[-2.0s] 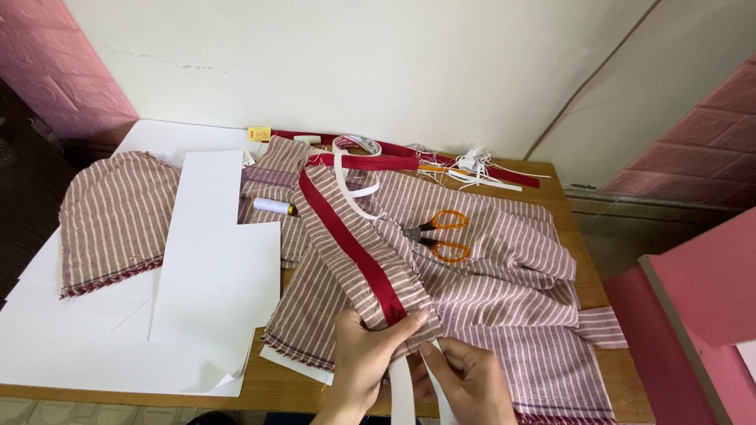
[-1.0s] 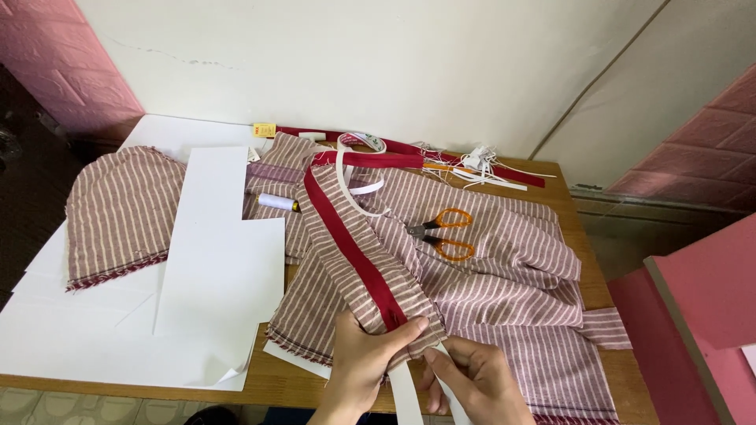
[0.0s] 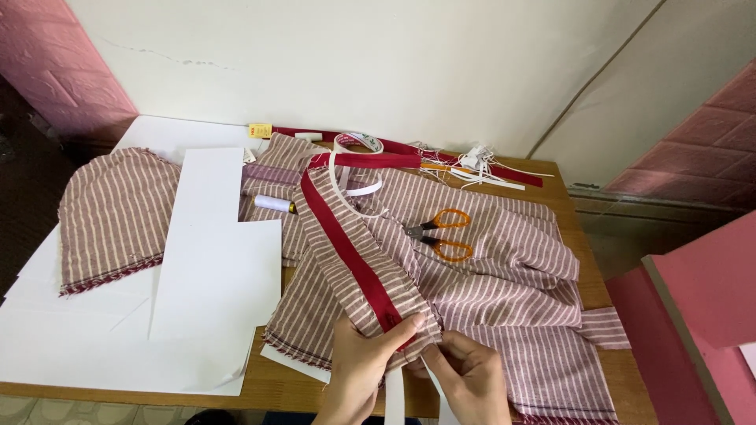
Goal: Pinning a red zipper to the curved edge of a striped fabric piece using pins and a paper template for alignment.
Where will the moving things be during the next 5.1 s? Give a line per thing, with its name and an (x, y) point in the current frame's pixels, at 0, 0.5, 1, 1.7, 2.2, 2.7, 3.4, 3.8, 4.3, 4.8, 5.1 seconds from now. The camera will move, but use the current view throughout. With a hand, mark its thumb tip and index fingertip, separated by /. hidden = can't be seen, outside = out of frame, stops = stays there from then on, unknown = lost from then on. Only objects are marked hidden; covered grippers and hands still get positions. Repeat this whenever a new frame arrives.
slotted white paper template: (419, 397) (425, 396) (419, 394) (429, 396) (427, 399) (424, 402) (419, 409) (416, 410) (418, 407) (430, 404) (432, 409)
left hand: (420, 318)/(403, 306) (419, 315)/(412, 314) (410, 309)/(404, 315) (416, 314)/(409, 316) (404, 302)/(397, 307) (396, 307)/(392, 308) (389, 297)/(384, 294) (395, 298)/(382, 288) (399, 306)/(385, 295) (394, 309)/(389, 310) (397, 316)/(392, 313)
right hand: (423, 347)/(414, 348) (424, 348)/(417, 339) (418, 350)/(406, 337) (421, 347)/(410, 339) (419, 345)/(409, 339) (417, 345)/(410, 340) (413, 354)/(410, 325) (407, 356)/(412, 319) (412, 352)/(413, 327) (427, 350)/(424, 330) (423, 353)/(419, 331)

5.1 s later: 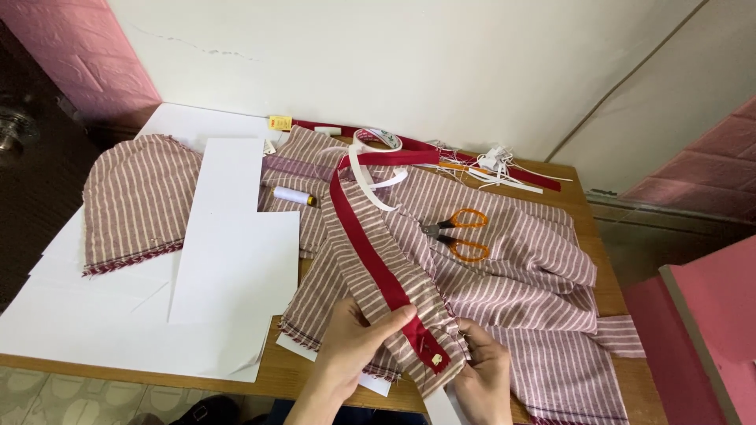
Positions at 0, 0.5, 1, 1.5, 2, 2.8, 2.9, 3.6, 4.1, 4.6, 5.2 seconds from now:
striped fabric piece with red zipper: (382, 272) (376, 272) (374, 272) (374, 272) (379, 272) (378, 255) (376, 252) (366, 261) stops
slotted white paper template: (445, 408) (431, 406) (428, 408) (428, 405) (436, 405) (459, 383) (456, 383) (458, 375) (454, 382) stops
left hand: (413, 314)/(407, 311) (415, 309)/(406, 307) (417, 303)/(403, 291) (410, 293)/(394, 285) (408, 288)/(393, 281) (421, 286)/(405, 267) (423, 294)/(407, 282) (425, 317)/(406, 283) (436, 327)/(403, 276) (432, 316)/(408, 281) (436, 314)/(407, 271)
right hand: (436, 353)/(433, 330) (427, 353)/(423, 337) (420, 354)/(416, 334) (423, 351)/(422, 317) (425, 346)/(423, 321) (452, 360)/(441, 348) (444, 369)/(424, 352) (440, 338)/(443, 301) (445, 341)/(437, 338) (445, 342)/(436, 337) (446, 340)/(441, 331)

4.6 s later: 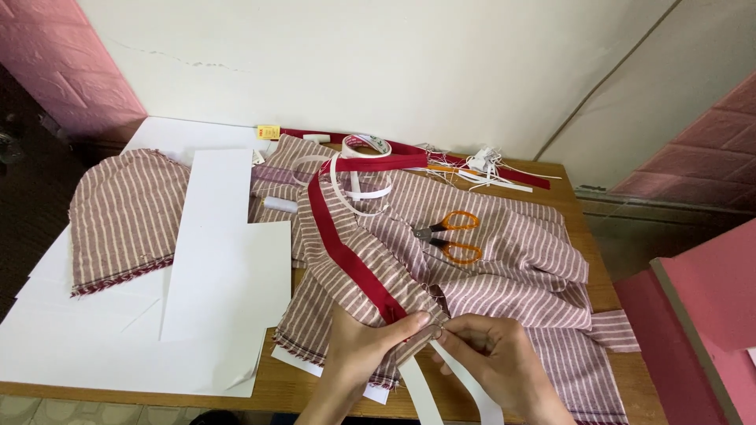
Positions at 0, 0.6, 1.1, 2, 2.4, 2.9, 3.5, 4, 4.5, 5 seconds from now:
striped fabric piece with red zipper: (357, 269) (360, 267) (360, 268) (361, 270) (369, 278) (371, 274) (372, 273) (372, 276) (378, 266) (370, 266)
slotted white paper template: (445, 387) (447, 385) (446, 389) (451, 400) (452, 401) (447, 406) (458, 401) (450, 404) (451, 400) (438, 384)
left hand: (424, 319)/(400, 284) (428, 316)/(398, 274) (429, 319)/(403, 291) (414, 307)/(399, 286) (391, 337)/(389, 281) (400, 288)/(385, 282) (409, 299)/(396, 281) (417, 305)/(401, 293) (404, 305)/(394, 318) (398, 292)/(394, 293)
right hand: (439, 343)/(430, 338) (441, 341)/(435, 332) (437, 342)/(428, 332) (431, 343)/(429, 352) (441, 352)/(432, 339) (436, 353)/(433, 333) (449, 329)/(438, 307) (425, 319)/(420, 313) (429, 309)/(420, 307) (425, 302)/(419, 284)

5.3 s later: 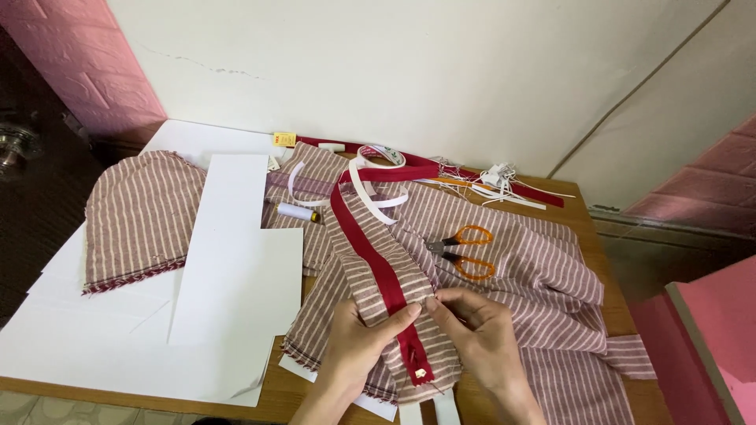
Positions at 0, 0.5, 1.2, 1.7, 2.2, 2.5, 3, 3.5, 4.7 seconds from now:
slotted white paper template: (429, 412) (420, 412) (418, 407) (427, 393) (433, 398) (434, 401) (431, 402) (438, 403) (447, 409)
left hand: (416, 310)/(407, 301) (417, 309)/(409, 301) (417, 300)/(413, 297) (398, 277)/(391, 279) (411, 287)/(399, 279) (419, 294)/(401, 294) (410, 287)/(402, 280) (436, 316)/(429, 312) (450, 352)/(440, 353)
right hand: (432, 309)/(423, 301) (436, 310)/(431, 299) (440, 317)/(432, 302) (430, 368)/(434, 340) (425, 348)/(420, 334) (429, 350)/(429, 342) (429, 350)/(433, 322) (437, 342)/(439, 330) (450, 355)/(441, 351)

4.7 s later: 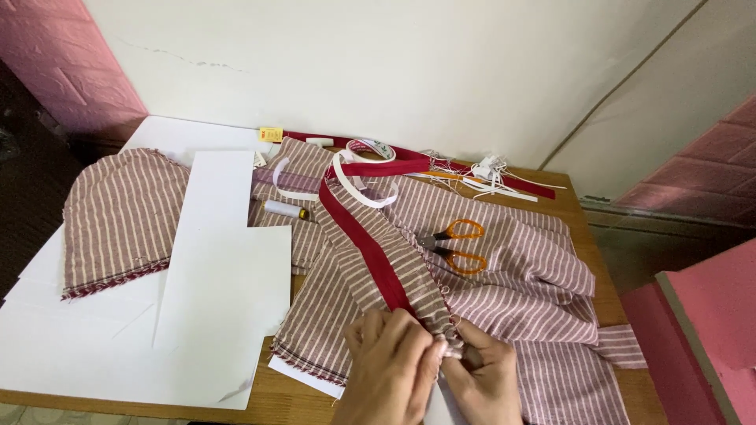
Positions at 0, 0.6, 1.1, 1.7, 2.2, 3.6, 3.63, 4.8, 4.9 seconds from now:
striped fabric piece with red zipper: (384, 274) (414, 264) (396, 247) (367, 203) (367, 210) (358, 214) (359, 214) (374, 209) (374, 207)
slotted white paper template: (441, 406) (488, 399) (447, 377) (395, 328) (426, 326) (414, 328) (415, 328) (424, 332) (427, 332)
left hand: (442, 349)/(433, 350) (380, 302)/(403, 328) (427, 277)/(417, 266) (394, 198)/(379, 201) (389, 217)/(379, 208) (376, 202)/(368, 195) (378, 204)/(370, 197) (386, 213)/(379, 213) (388, 215)/(381, 218)
right hand: (442, 351)/(433, 348) (462, 325)/(461, 306) (446, 311)/(449, 290) (405, 236)/(403, 222) (397, 228)/(395, 219) (387, 236)/(382, 238) (388, 237)/(383, 237) (399, 222)/(396, 237) (400, 224)/(395, 230)

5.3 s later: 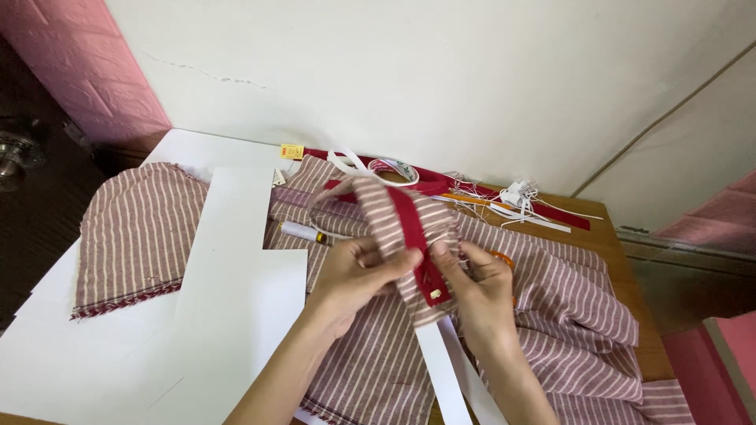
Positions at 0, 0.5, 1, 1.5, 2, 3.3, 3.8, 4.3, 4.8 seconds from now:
striped fabric piece with red zipper: (409, 234) (411, 219) (411, 206) (414, 207) (407, 215) (397, 188) (370, 196) (364, 196) (372, 199)
slotted white paper template: (452, 375) (416, 369) (420, 358) (441, 352) (452, 359) (423, 317) (402, 317) (408, 314) (407, 326)
left hand: (416, 267)/(411, 257) (399, 239)/(401, 238) (401, 244)/(391, 221) (402, 244)/(398, 248) (406, 241)/(400, 233) (401, 240)/(393, 233) (419, 248)/(410, 241) (418, 244)/(410, 231) (428, 256)/(418, 259)
right hand: (442, 253)/(431, 248) (425, 270)/(415, 257) (399, 282)/(395, 256) (410, 280)/(410, 270) (407, 277)/(403, 259) (416, 272)/(410, 268) (412, 277)/(402, 288) (410, 284)/(401, 300) (411, 282)/(402, 299)

